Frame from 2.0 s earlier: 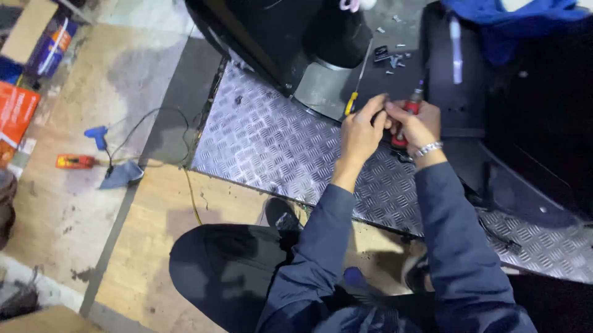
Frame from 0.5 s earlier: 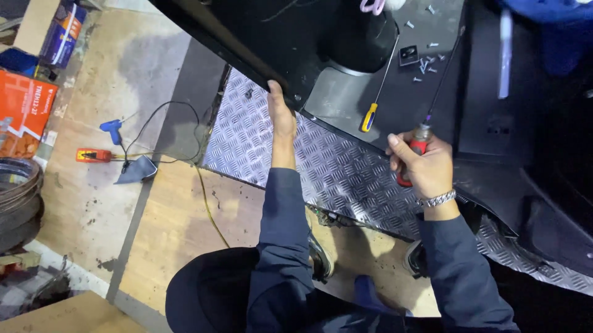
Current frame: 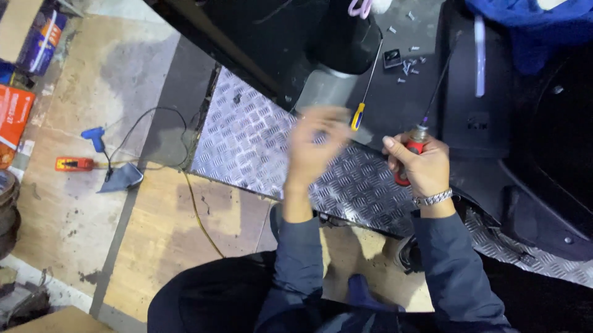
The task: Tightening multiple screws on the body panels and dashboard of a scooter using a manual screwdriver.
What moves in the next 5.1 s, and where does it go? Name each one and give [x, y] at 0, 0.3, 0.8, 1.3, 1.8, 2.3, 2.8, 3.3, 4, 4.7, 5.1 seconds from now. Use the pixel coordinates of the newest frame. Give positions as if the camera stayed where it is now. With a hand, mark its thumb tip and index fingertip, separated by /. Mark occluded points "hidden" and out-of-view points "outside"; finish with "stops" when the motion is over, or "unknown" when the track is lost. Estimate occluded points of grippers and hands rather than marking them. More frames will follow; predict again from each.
red-handled screwdriver: [420, 135] [436, 142] [374, 166] [370, 158] [366, 159] [364, 151] [355, 135] [355, 131] [356, 132] [360, 124] [360, 124]
small silver screw: hidden hidden hidden [299, 104] [297, 110] [300, 104] [289, 100] stops
left hand: [352, 128]/[343, 121] [403, 158]/[412, 138] [317, 109]/[320, 105] [293, 107]/[301, 100] [293, 110]/[300, 106] [298, 108]/[304, 101] [303, 108]/[304, 97] [319, 100]/[317, 111] [316, 103]/[314, 115] [323, 102]/[322, 112] [325, 106]/[329, 108]
right hand: [381, 135]/[389, 144] [398, 143]/[405, 152] [376, 185]/[373, 157] [379, 172]/[380, 153] [378, 170]/[373, 159] [368, 162]/[374, 149] [358, 145]/[365, 132] [384, 164]/[393, 136] [388, 161]/[395, 140] [398, 156]/[410, 128] [416, 132]/[402, 125]

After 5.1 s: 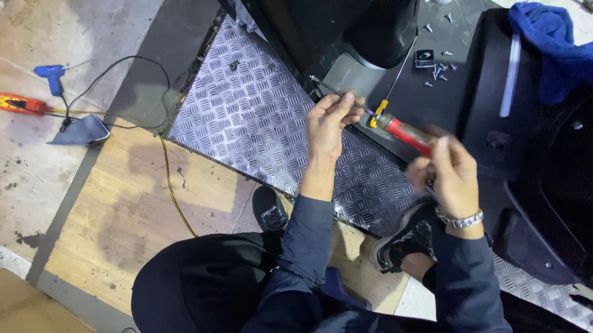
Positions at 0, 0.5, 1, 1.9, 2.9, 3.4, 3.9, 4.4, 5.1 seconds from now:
red-handled screwdriver: [384, 120] [389, 110] [387, 114] [383, 120] [385, 116] [384, 119] [384, 115] [383, 123] [376, 129]
left hand: [350, 93]/[352, 97] [353, 88]/[353, 92] [349, 88]/[351, 93] [345, 88]/[348, 93] [342, 83]/[345, 89] [339, 82]/[343, 94] [312, 88]/[301, 80] [320, 87]/[305, 68] [319, 89]/[303, 70]
right hand: [443, 140]/[426, 130] [441, 125]/[432, 120] [453, 114]/[431, 127] [436, 133]/[406, 147] [435, 120]/[417, 140] [405, 139]/[417, 125] [405, 126]/[398, 136] [390, 148]/[404, 131] [383, 141]/[381, 144]

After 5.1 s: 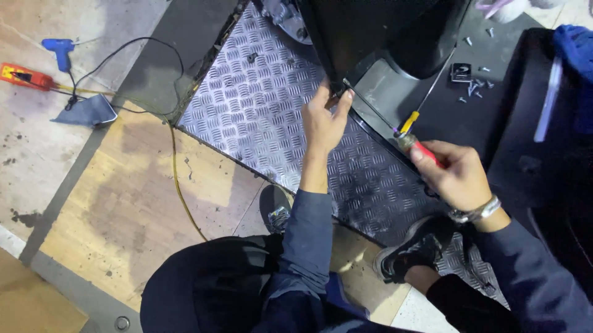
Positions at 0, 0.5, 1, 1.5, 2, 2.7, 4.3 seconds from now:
red-handled screwdriver: [406, 141] [411, 131] [408, 132] [408, 136] [488, 152] [491, 164] [457, 164]
left hand: [351, 93]/[335, 71] [353, 93]/[338, 67] [350, 92]/[343, 73] [351, 94]/[344, 76] [393, 101]/[390, 99] [451, 96]/[457, 86] [374, 61]/[388, 48]
right hand: [413, 153]/[408, 156] [413, 147]/[422, 133] [417, 147]/[418, 140] [417, 151]/[417, 147] [484, 172]/[482, 169] [485, 191]/[484, 180] [465, 191]/[483, 168]

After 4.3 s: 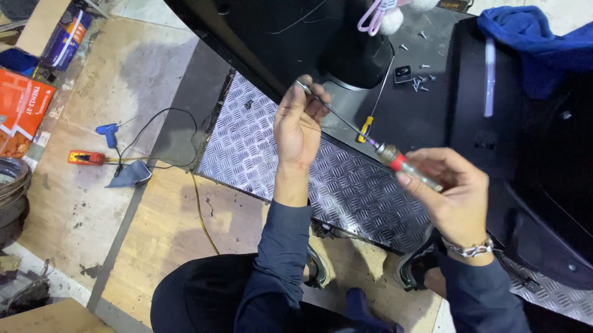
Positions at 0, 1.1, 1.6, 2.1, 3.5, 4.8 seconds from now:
red-handled screwdriver: [387, 154] [320, 71] [317, 48] [327, 29] [335, 27] [342, 34]
small silver screw: [299, 82] [221, 14] [230, 3] hidden hidden hidden
left hand: [298, 89]/[308, 76] [253, 44]/[258, 16] [269, 29]/[274, 15] [279, 17]/[289, 12] [275, 18]/[290, 14] [272, 20]/[290, 17]

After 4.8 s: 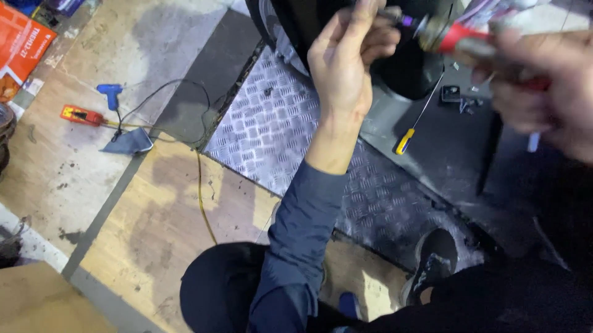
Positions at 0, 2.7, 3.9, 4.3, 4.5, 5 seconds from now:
red-handled screwdriver: [432, 33] [430, 30] [433, 38] [450, 32] [440, 32] [434, 50]
left hand: [364, 4]/[378, 5] [342, 8]/[352, 5] unknown
right hand: [496, 42]/[503, 84] [449, 59]/[481, 18] [467, 29]/[446, 72] [487, 30]/[462, 67] [464, 69]/[477, 17] [466, 53]/[473, 71]

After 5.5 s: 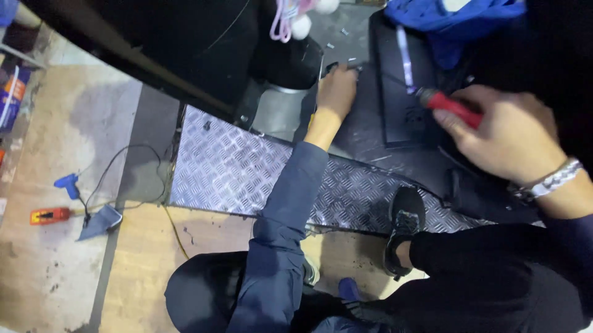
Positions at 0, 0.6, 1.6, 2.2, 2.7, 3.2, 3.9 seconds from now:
red-handled screwdriver: [428, 97] [420, 105] [324, 101] [324, 101] [324, 101] [324, 101] hidden
small metal screws: hidden [342, 79] [435, 85] hidden hidden hidden hidden
left hand: [351, 76]/[355, 77] [346, 81]/[341, 85] [439, 92]/[438, 90] unknown
right hand: [440, 116]/[454, 100] [435, 129]/[436, 97] [430, 145]/[427, 123] outside unknown

